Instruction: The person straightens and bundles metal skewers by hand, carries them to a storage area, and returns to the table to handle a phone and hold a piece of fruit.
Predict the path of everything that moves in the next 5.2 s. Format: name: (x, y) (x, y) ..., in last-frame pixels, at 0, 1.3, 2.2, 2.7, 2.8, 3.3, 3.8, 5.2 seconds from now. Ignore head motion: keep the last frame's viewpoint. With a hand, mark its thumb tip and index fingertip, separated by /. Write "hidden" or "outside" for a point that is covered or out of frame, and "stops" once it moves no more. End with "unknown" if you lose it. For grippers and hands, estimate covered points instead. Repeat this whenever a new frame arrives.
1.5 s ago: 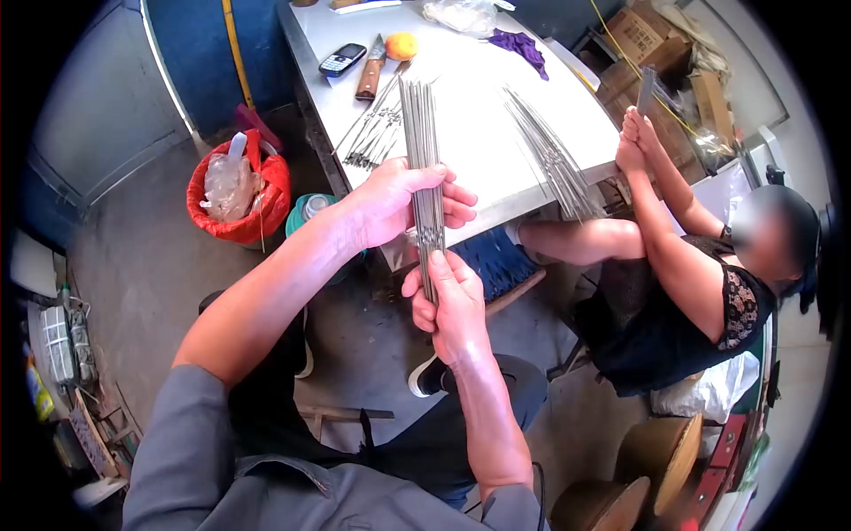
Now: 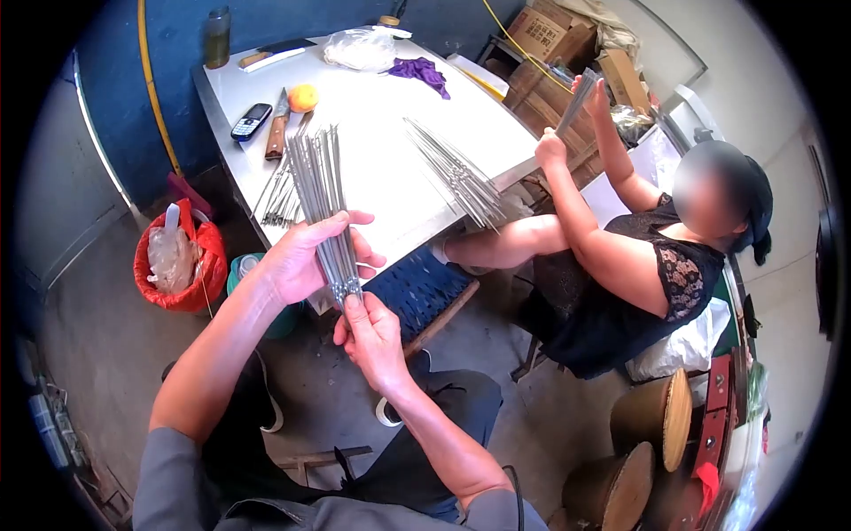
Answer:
bundle of metal skewers: (332, 232) (329, 160) (361, 185) (374, 208) (380, 207) (358, 219) (360, 209) (301, 166)
left hand: (345, 214)/(370, 219) (356, 119)/(363, 177) (371, 181)/(370, 211) (387, 223)/(382, 249) (394, 219)/(390, 244) (382, 234)/(378, 254) (381, 226)/(378, 250) (288, 174)/(284, 164)
right hand: (353, 295)/(341, 311) (331, 323)/(348, 316) (338, 380)/(342, 379) (318, 400)/(324, 401) (320, 401)/(326, 401) (330, 401)/(331, 401) (319, 399)/(326, 400) (320, 411)/(328, 407)

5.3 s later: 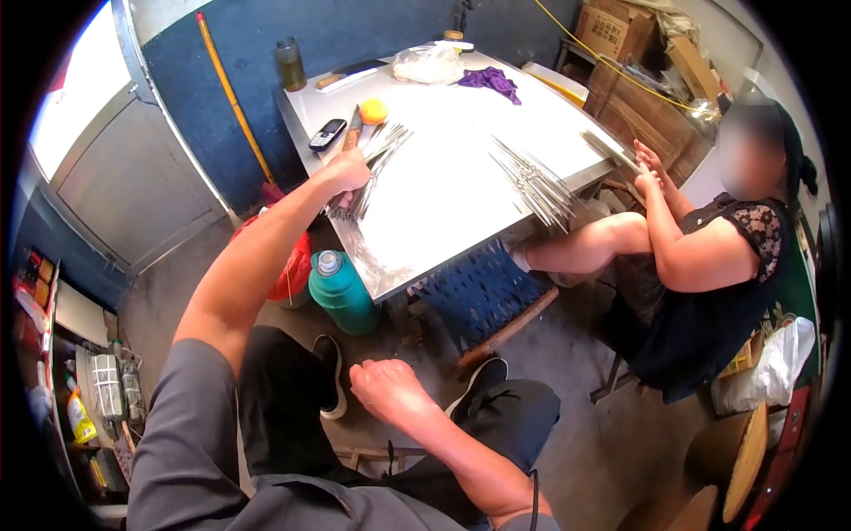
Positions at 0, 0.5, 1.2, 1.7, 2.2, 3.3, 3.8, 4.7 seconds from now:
bundle of metal skewers: (367, 162) (369, 168) (348, 176) hidden hidden hidden hidden hidden
bundle of metal skewers: hidden hidden hidden hidden (484, 160) (481, 155) (443, 180) (414, 253)
left hand: (358, 173)/(358, 171) (371, 178)/(352, 176) (446, 233)/(448, 241) (415, 209)/(419, 215) (424, 210)/(425, 216) (438, 215)/(443, 222) (467, 297)/(472, 301) (438, 263)/(453, 278)
right hand: (358, 386)/(368, 382) (368, 380)/(371, 382) (376, 374)/(387, 369) (410, 319)/(412, 309) (508, 215)/(514, 213) (497, 183)/(507, 178) (466, 210)/(470, 201) (427, 287)/(433, 275)

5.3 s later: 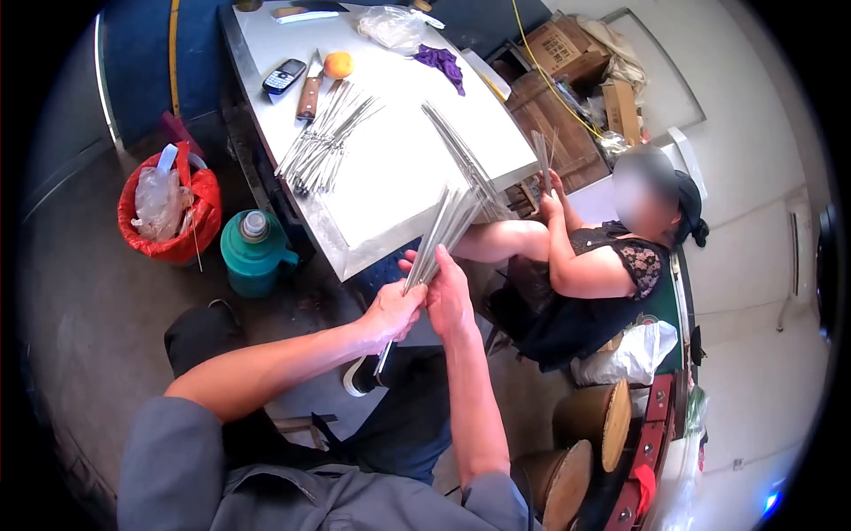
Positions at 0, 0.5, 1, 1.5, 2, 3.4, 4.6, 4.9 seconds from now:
bundle of metal skewers: (424, 268) (474, 270) (524, 197) (464, 164) (458, 166) (453, 175) (482, 269) (480, 277)
left hand: (422, 283)/(419, 300) (440, 332)/(434, 334) (464, 233)/(463, 232) (432, 200)/(424, 197) (428, 199)/(423, 201) (429, 218)/(430, 219) (457, 315)/(446, 321) (454, 303)/(456, 317)
right hand: (442, 248)/(421, 249) (473, 240)/(461, 256) (510, 163)/(485, 178) (435, 130)/(419, 156) (423, 143)/(420, 154) (421, 155)/(410, 168) (483, 246)/(469, 242) (492, 254)/(480, 249)

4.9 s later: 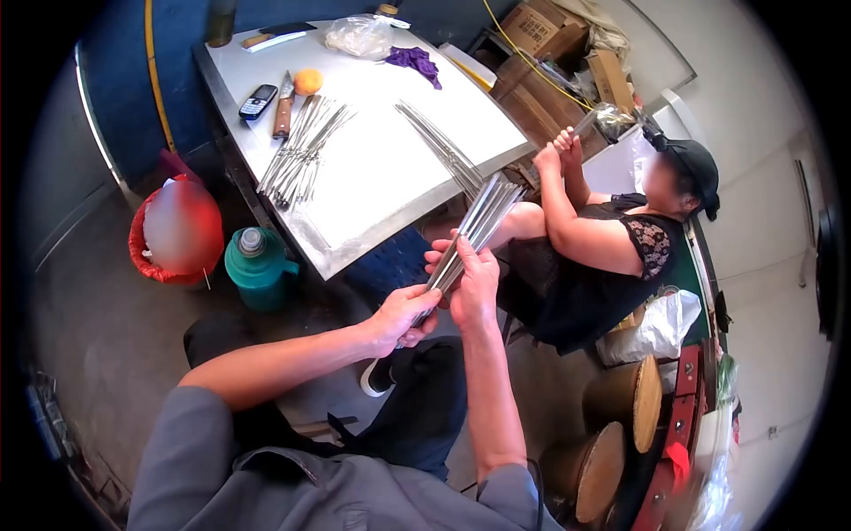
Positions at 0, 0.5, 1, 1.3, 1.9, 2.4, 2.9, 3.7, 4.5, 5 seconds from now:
bundle of metal skewers: (452, 262) (435, 274) (434, 276) (436, 276) (434, 274) (442, 268) (439, 265) (401, 237) (369, 195) (387, 215)
left hand: (436, 291)/(439, 305) (414, 299)/(427, 306) (411, 297)/(425, 303) (418, 305)/(425, 307) (419, 295)/(427, 302) (424, 298)/(422, 317) (433, 314)/(409, 323) (414, 319)/(407, 323) (376, 237)/(384, 261) (378, 241)/(397, 271)
right hand: (467, 237)/(456, 234) (447, 262)/(440, 249) (448, 274)/(442, 252) (448, 281)/(443, 254) (449, 272)/(441, 263) (448, 266)/(434, 259) (433, 255)/(419, 261) (387, 216)/(380, 234) (368, 167)/(360, 181) (392, 170)/(382, 185)

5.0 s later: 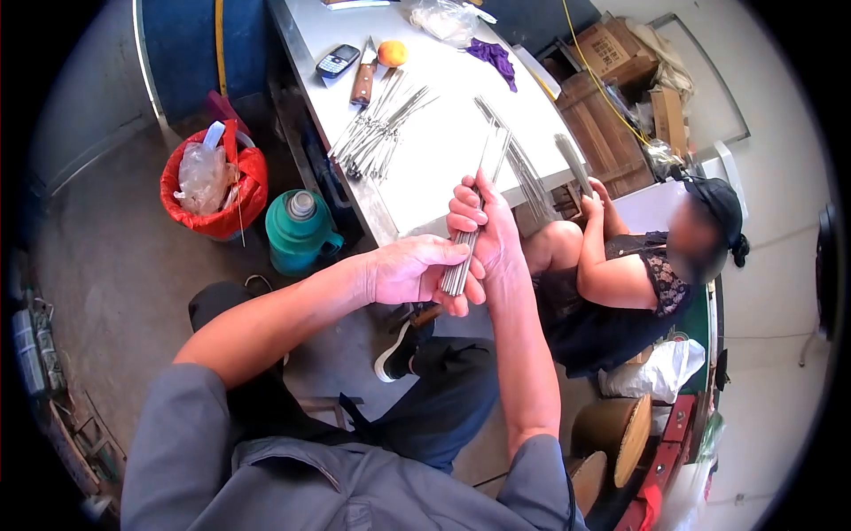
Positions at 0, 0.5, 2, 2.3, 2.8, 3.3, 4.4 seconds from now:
bundle of metal skewers: (475, 216) (483, 229) (480, 250) (482, 255) (479, 257) (481, 260) (470, 246)
left hand: (464, 242)/(477, 276) (473, 259)/(490, 284) (466, 272)/(472, 278) (467, 268)/(486, 286) (470, 285)/(482, 296) (471, 285)/(491, 295) (464, 267)/(472, 277)
right hand: (483, 170)/(472, 183) (500, 179)/(487, 194) (492, 212)/(479, 223) (495, 216)/(481, 226) (489, 222)/(475, 228) (491, 223)/(473, 226) (491, 228)/(463, 222)

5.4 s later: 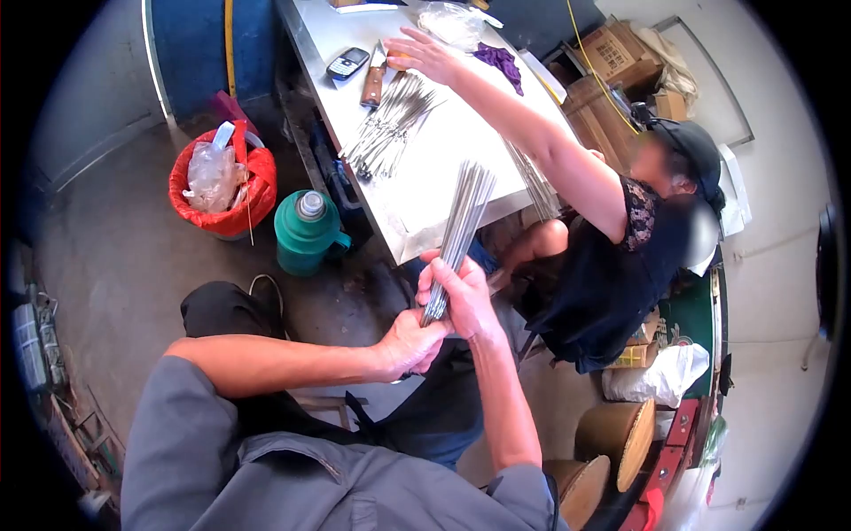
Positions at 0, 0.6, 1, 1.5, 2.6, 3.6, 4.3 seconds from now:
bundle of metal skewers: (447, 272) (426, 267) (419, 226) (406, 221) (419, 213) (419, 139) (414, 147)
left hand: (451, 325)/(440, 333) (441, 334)/(429, 329) (435, 272)/(420, 266) (427, 273)/(414, 269) (425, 252)/(422, 248) (406, 195)/(404, 171) (408, 199)/(390, 175)
right hand: (437, 261)/(427, 255) (413, 246)/(409, 255) (408, 193)/(408, 197) (395, 198)/(396, 206) (416, 184)/(414, 188) (426, 132)/(418, 137) (425, 147)/(420, 141)

